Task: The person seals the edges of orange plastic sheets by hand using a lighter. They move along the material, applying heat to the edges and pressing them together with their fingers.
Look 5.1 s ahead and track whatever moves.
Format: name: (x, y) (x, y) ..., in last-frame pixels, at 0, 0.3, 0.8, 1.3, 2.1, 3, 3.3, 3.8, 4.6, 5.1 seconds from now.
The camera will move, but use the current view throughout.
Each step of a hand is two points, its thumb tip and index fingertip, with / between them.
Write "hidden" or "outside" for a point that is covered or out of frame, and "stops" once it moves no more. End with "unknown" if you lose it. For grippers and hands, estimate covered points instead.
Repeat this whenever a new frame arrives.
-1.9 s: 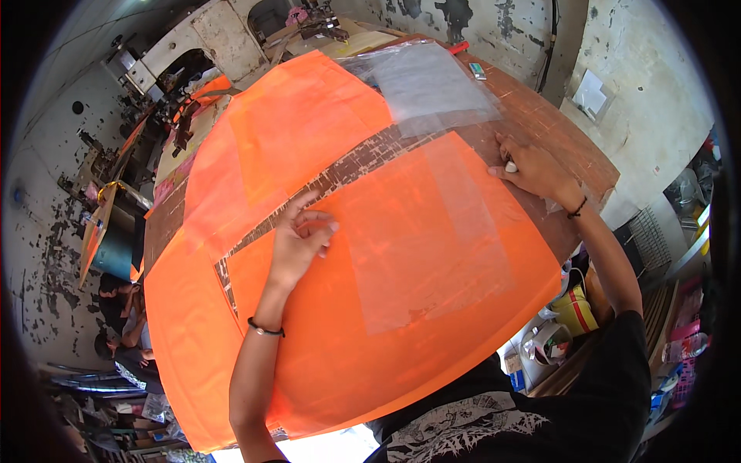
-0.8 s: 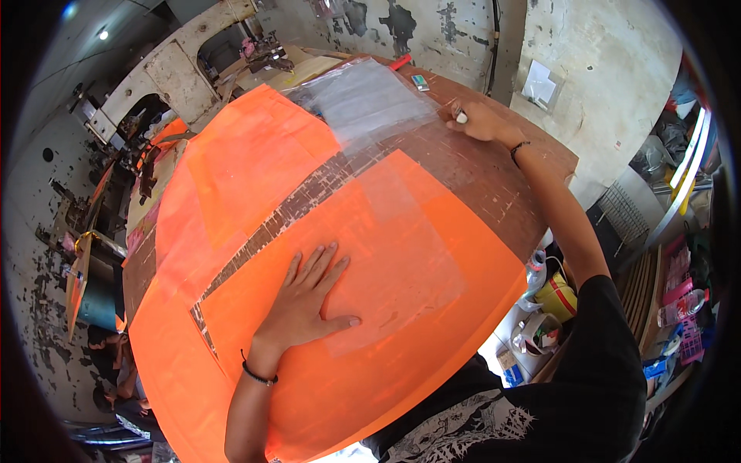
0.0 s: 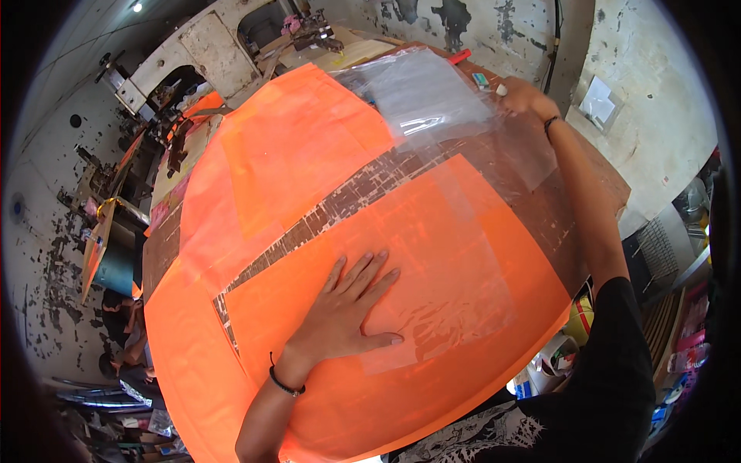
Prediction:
clear plastic sheet: (423, 272) (423, 272) (423, 272) (423, 272) (464, 284) (479, 265) (474, 270) stops
clear plastic sheet: (492, 145) (470, 132) (429, 137) (439, 157) (454, 147) (454, 147) (454, 147) (445, 143) (321, 346) (338, 349)
small metal stapler with cream tip: (501, 90) (499, 65) (497, 125) (498, 128) (517, 145) (596, 301) (590, 304) (590, 311) (595, 301) (587, 302)
right hand: (494, 95)/(494, 92) (484, 72)/(488, 80) (484, 128)/(490, 114) (485, 131)/(491, 117) (512, 146)/(506, 133) (578, 288)/(583, 291) (566, 301)/(580, 292) (568, 307)/(581, 300) (576, 294)/(584, 291) (565, 293)/(575, 296)

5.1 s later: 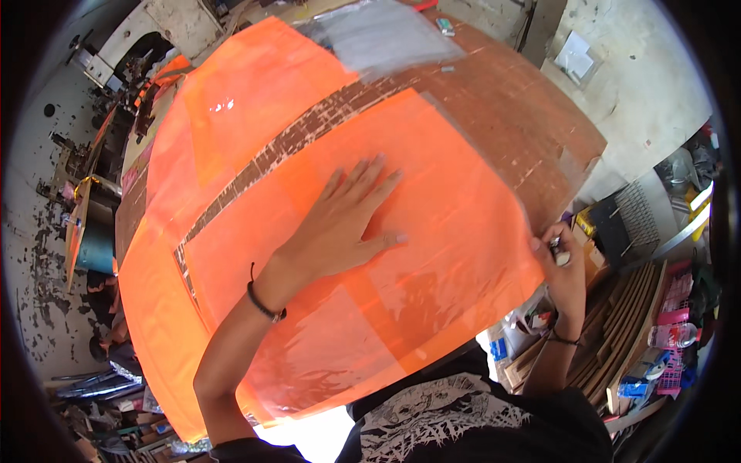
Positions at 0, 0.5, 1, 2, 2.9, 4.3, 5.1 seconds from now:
orange sheet: (370, 255) (372, 248) (370, 253) (371, 244) (369, 236) (378, 233) (367, 240)
small metal stapler with cream tip: (558, 251) (556, 262) (562, 271) (567, 271) (555, 244) (568, 246) (571, 242)
left hand: (397, 237)/(391, 173) (394, 233)/(380, 169) (400, 201)/(385, 147) (408, 88)/(402, 91) (385, 73)/(382, 80) (379, 66)/(381, 74) (378, 66)/(377, 77)
right hand: (533, 239)/(545, 243) (530, 254)/(545, 253) (533, 263)/(549, 261) (547, 260)/(561, 243) (530, 234)/(538, 219) (545, 232)/(549, 224) (547, 227)/(551, 218)

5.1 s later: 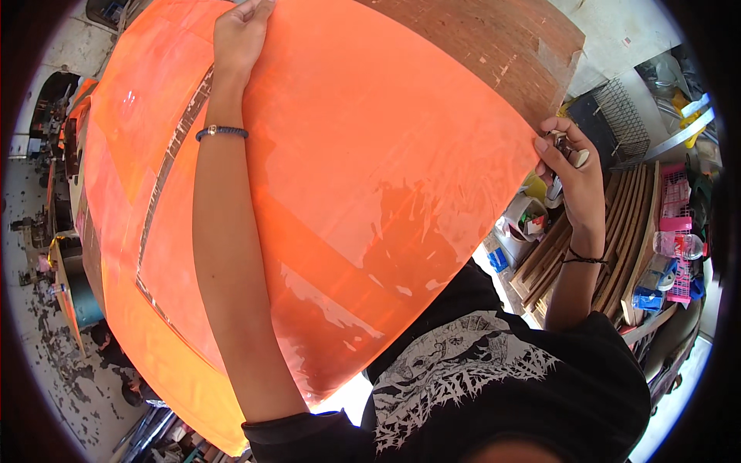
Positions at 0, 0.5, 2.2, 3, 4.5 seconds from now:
orange sheet: (324, 191) (316, 196) (313, 192) (337, 184) (337, 212)
clear plastic sheet: (382, 145) (383, 136) (382, 125) (392, 135) (397, 169)
small metal stapler with cream tip: (570, 152) (570, 157) (569, 153) (574, 159) (501, 275)
right hand: (538, 136)/(538, 124) (539, 141)/(542, 130) (542, 133)/(543, 126) (542, 144)/(546, 130) (509, 257)/(479, 259)

